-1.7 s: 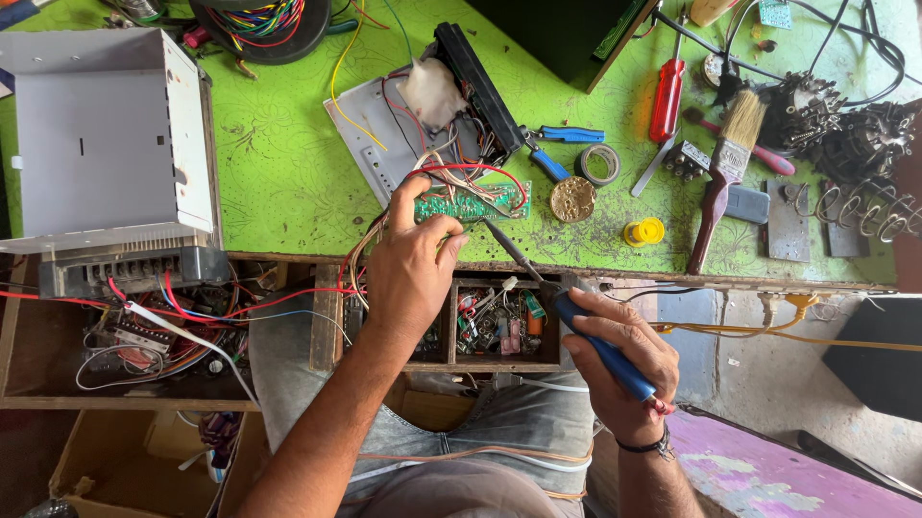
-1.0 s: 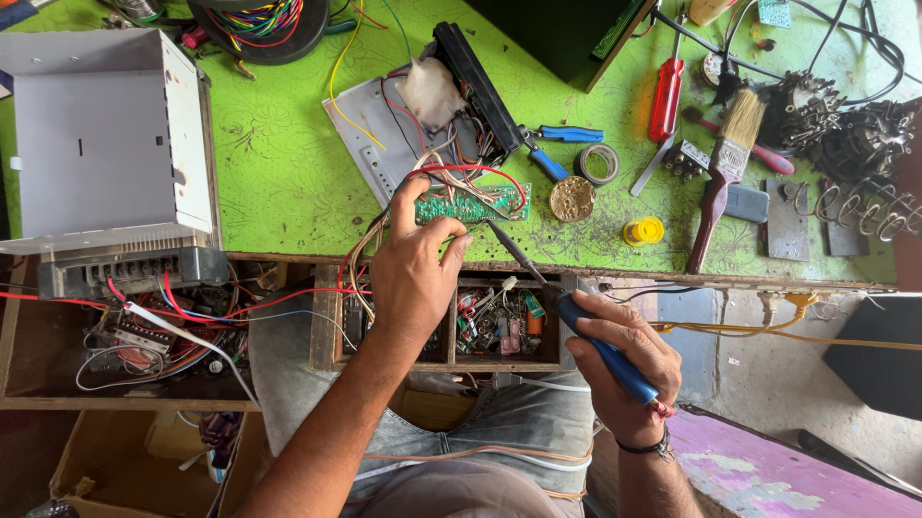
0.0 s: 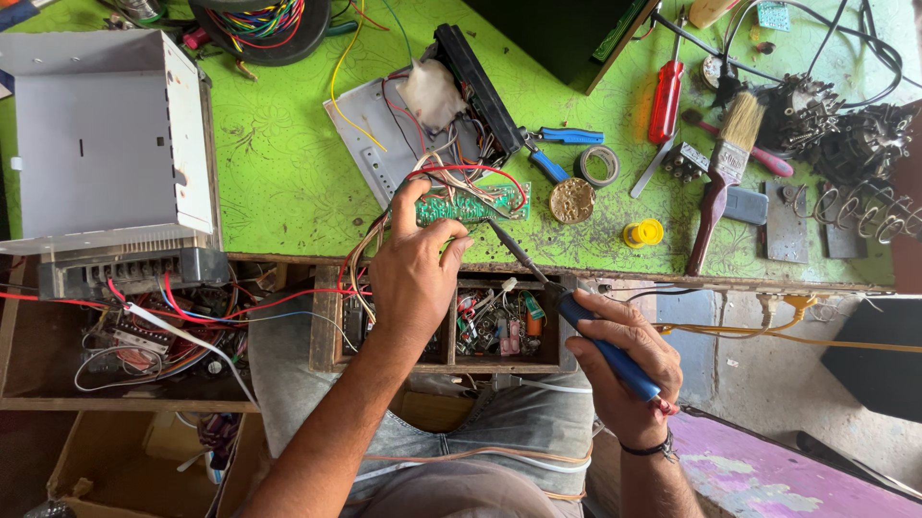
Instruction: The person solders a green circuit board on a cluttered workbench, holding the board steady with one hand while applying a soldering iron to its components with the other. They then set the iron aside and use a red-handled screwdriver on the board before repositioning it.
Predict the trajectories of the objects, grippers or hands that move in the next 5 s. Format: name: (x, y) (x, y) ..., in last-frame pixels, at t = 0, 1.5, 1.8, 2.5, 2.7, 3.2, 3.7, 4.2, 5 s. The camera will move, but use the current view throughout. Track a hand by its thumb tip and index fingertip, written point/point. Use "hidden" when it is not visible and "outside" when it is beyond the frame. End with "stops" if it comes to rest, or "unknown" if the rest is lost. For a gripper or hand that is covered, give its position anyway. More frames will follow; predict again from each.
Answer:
blue-handled soldering iron: (573, 309) (582, 327) (581, 334) (584, 353) (587, 364) (586, 393) (583, 395) (583, 417) (575, 457)
long green circuit board: (470, 204) (479, 226) (476, 232) (479, 253) (483, 262) (478, 295) (476, 302) (474, 326) (478, 368)
left hand: (469, 244)/(458, 237) (479, 259)/(468, 251) (477, 265)/(467, 256) (481, 281)/(471, 275) (484, 288)/(473, 280) (484, 309)/(472, 301) (480, 317)/(468, 312) (480, 335)/(467, 330) (478, 364)/(468, 359)
right hand: (568, 343)/(583, 326) (578, 355)/(592, 341) (576, 363)/(589, 348) (580, 381)/(595, 366) (585, 392)/(598, 376) (583, 422)/(597, 406) (578, 424)/(594, 409) (579, 443)/(593, 430) (567, 480)/(588, 469)

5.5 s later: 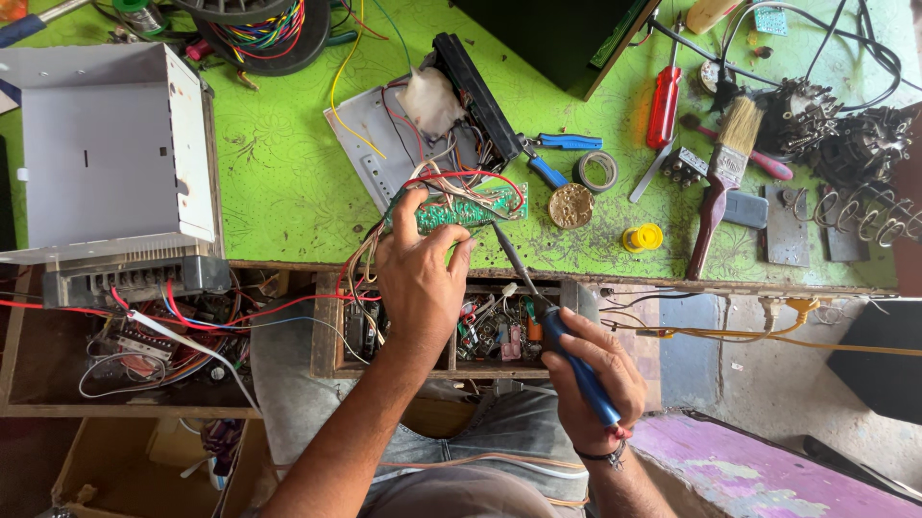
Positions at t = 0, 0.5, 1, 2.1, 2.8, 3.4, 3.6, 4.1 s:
blue-handled soldering iron: (555, 324) (556, 341) (565, 365) (727, 361) (696, 344) (637, 314) stops
long green circuit board: (468, 207) (474, 226) (484, 270) (553, 189) (484, 146) stops
left hand: (471, 247)/(462, 238) (476, 259)/(464, 252) (478, 286)/(468, 280) (498, 226)/(490, 220) (535, 173)/(532, 171) (412, 193)/(402, 186) (428, 166)/(420, 171) (475, 139)/(462, 134)
right hand: (547, 350)/(566, 337) (546, 367)/(565, 357) (564, 389)/(578, 380) (742, 385)/(742, 381) (711, 364)/(713, 362) (644, 334)/(657, 324) stops

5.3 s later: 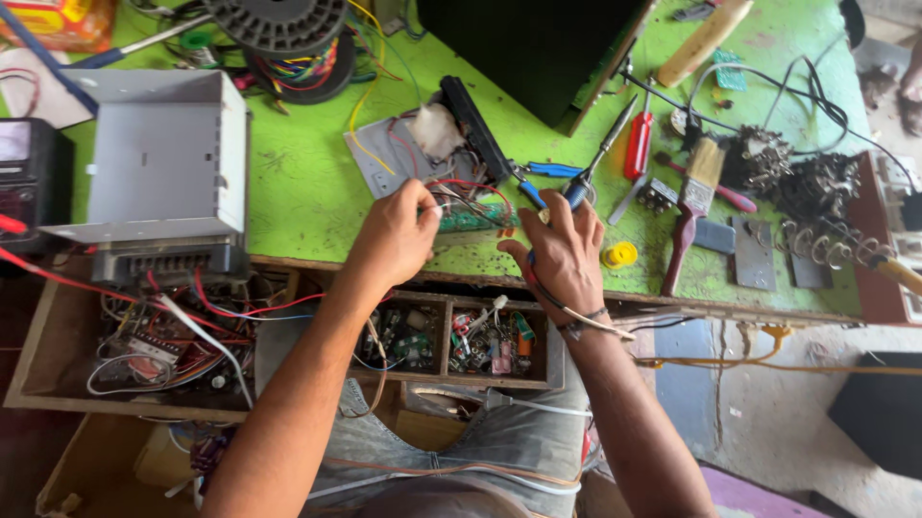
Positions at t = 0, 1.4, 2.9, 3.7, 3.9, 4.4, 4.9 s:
blue-handled soldering iron: (578, 190) (577, 335) (548, 325) (545, 319) (547, 316) (544, 316) (539, 315)
long green circuit board: (467, 217) (463, 204) (459, 206) (457, 199) (457, 197) stops
left hand: (441, 207)/(432, 210) (464, 252)/(458, 246) (462, 252)/(457, 247) (462, 251)/(454, 244) stops
right hand: (501, 247)/(520, 214) (582, 369)/(589, 347) (549, 357)/(557, 336) (548, 349)/(553, 333) (550, 345)/(555, 329) stops

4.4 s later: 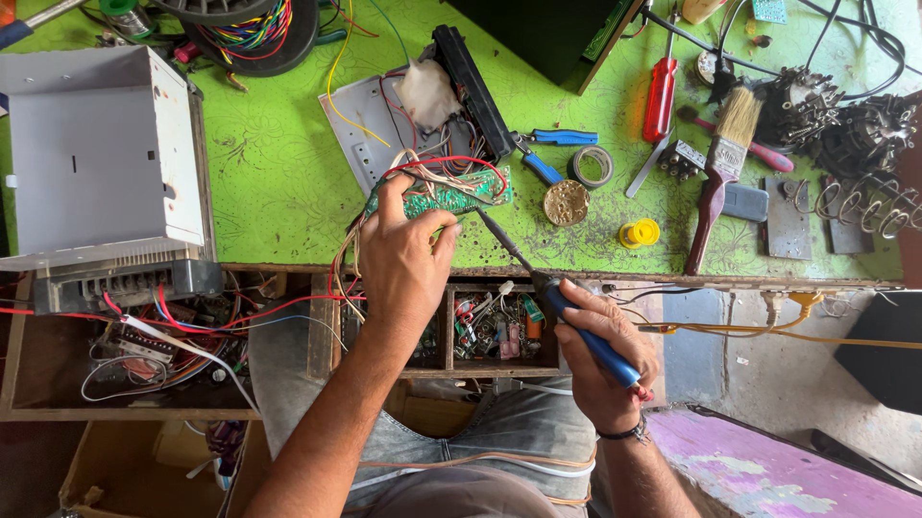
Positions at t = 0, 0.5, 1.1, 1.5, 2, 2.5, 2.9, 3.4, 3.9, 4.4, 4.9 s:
blue-handled soldering iron: (556, 299) (550, 299) (549, 297) (566, 308) (566, 276) (567, 274) (572, 277) (573, 275) (575, 273) (575, 271) (582, 272)
left hand: (457, 230)/(448, 224) (457, 229)/(446, 222) (454, 229)/(445, 220) (452, 224)/(445, 218) (458, 211)/(449, 208) (460, 212)/(453, 204) stops
right hand: (560, 329)/(567, 313) (555, 329)/(560, 312) (555, 326)/(563, 309) (569, 333)/(576, 316) (568, 306)/(577, 284) (568, 302)/(576, 281) (571, 305)/(579, 282) (577, 306)/(580, 282) (574, 304)/(583, 278) (577, 300)/(586, 275) (585, 303)/(598, 279)

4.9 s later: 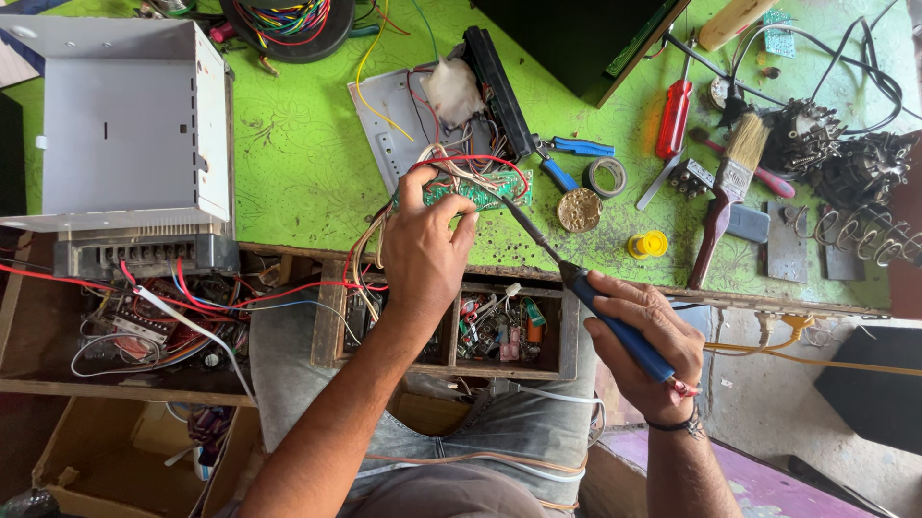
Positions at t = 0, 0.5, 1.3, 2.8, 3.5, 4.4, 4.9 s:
blue-handled soldering iron: (585, 289) (578, 291) (579, 287) (581, 287) (579, 287) (572, 302) (572, 303)
right hand: (585, 319)/(600, 297) (578, 320)/(590, 296) (582, 317)/(590, 292) (580, 318)/(589, 293) (582, 318)/(591, 293) (574, 333)/(585, 312) (574, 333)/(585, 312)

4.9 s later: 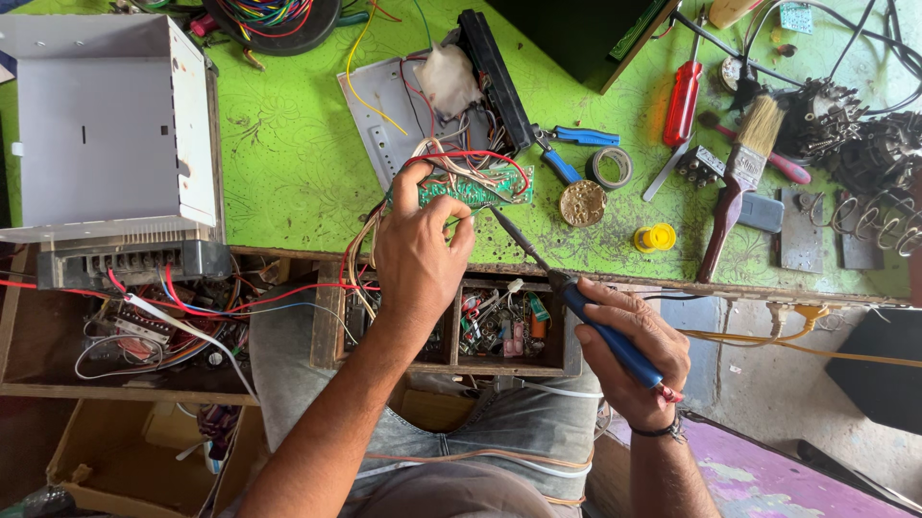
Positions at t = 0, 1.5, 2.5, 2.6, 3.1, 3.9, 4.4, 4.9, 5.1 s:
blue-handled soldering iron: (575, 298) (572, 299) (569, 302) (570, 302) (549, 321) (546, 316) (546, 314) (624, 313) (637, 317)
right hand: (578, 329)/(588, 308) (571, 328)/(584, 303) (567, 332)/(580, 309) (571, 333)/(585, 312) (553, 362)/(553, 364) (552, 367)/(544, 357) (552, 362)/(546, 355) (614, 350)/(623, 360) (627, 351)/(635, 360)

